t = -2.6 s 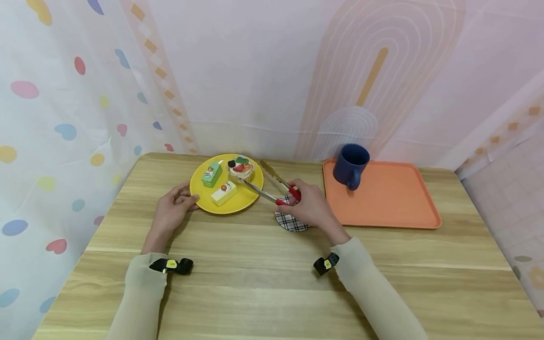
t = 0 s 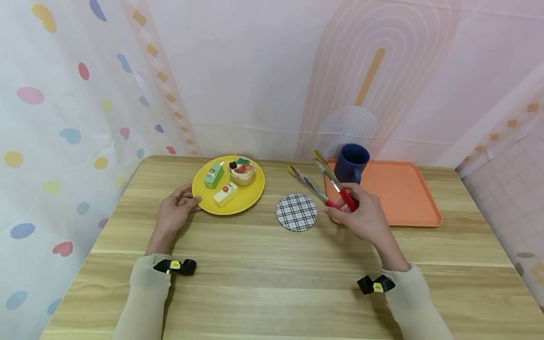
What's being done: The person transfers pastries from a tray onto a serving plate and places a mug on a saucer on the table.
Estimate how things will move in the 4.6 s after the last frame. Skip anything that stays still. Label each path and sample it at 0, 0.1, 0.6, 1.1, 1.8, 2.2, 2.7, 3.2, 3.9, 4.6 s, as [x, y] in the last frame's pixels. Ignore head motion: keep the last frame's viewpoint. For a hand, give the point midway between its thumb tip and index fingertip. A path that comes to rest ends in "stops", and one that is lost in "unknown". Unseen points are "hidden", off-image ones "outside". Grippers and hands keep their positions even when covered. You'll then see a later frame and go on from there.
red-handled metal tongs: [333, 194] [335, 194] [350, 194] [362, 196] [379, 200] [391, 206] [401, 215] [410, 226] [420, 233] [424, 237]
right hand: [318, 197] [320, 197] [333, 198] [346, 198] [363, 201] [374, 206] [385, 215] [394, 225] [406, 234] [410, 236]

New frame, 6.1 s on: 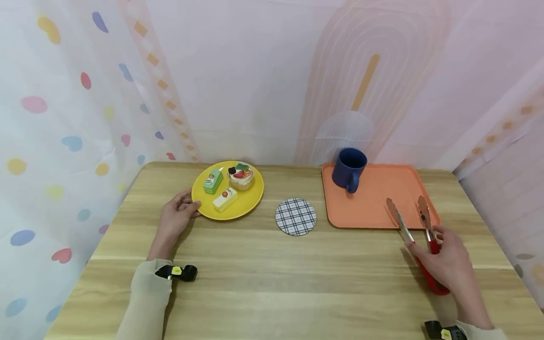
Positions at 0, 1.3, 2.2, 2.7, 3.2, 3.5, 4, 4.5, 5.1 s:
left hand: [185, 193] [203, 190] [236, 200] [259, 209] [275, 214] stops
right hand: [407, 232] [390, 203] [365, 182] [354, 176] [346, 175] [342, 176] stops

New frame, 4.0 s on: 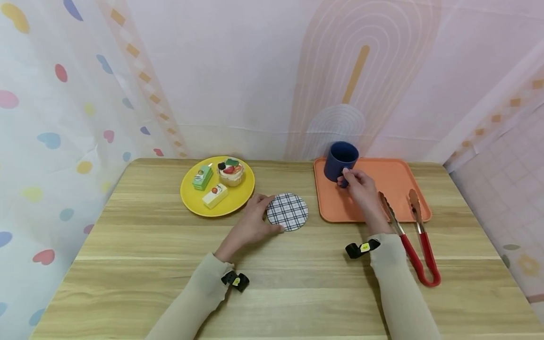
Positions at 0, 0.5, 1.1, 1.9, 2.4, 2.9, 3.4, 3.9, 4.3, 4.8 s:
dark blue mug: [341, 162] [341, 162] [340, 163] [338, 163] [336, 160] [328, 159] [319, 163] [312, 166] [304, 169] [296, 179]
right hand: [330, 170] [330, 171] [333, 172] [332, 172] [333, 168] [326, 169] [318, 172] [312, 175] [305, 179] [298, 189]

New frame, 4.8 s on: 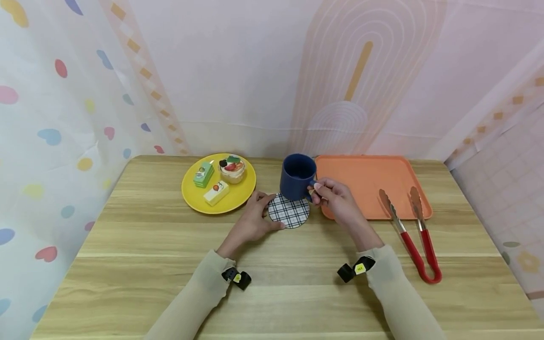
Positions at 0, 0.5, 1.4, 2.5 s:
dark blue mug: [298, 177] [295, 186] [292, 196] [292, 197]
left hand: [268, 209] [267, 209] [268, 209] [253, 197]
right hand: [299, 187] [298, 196] [295, 206] [312, 196]

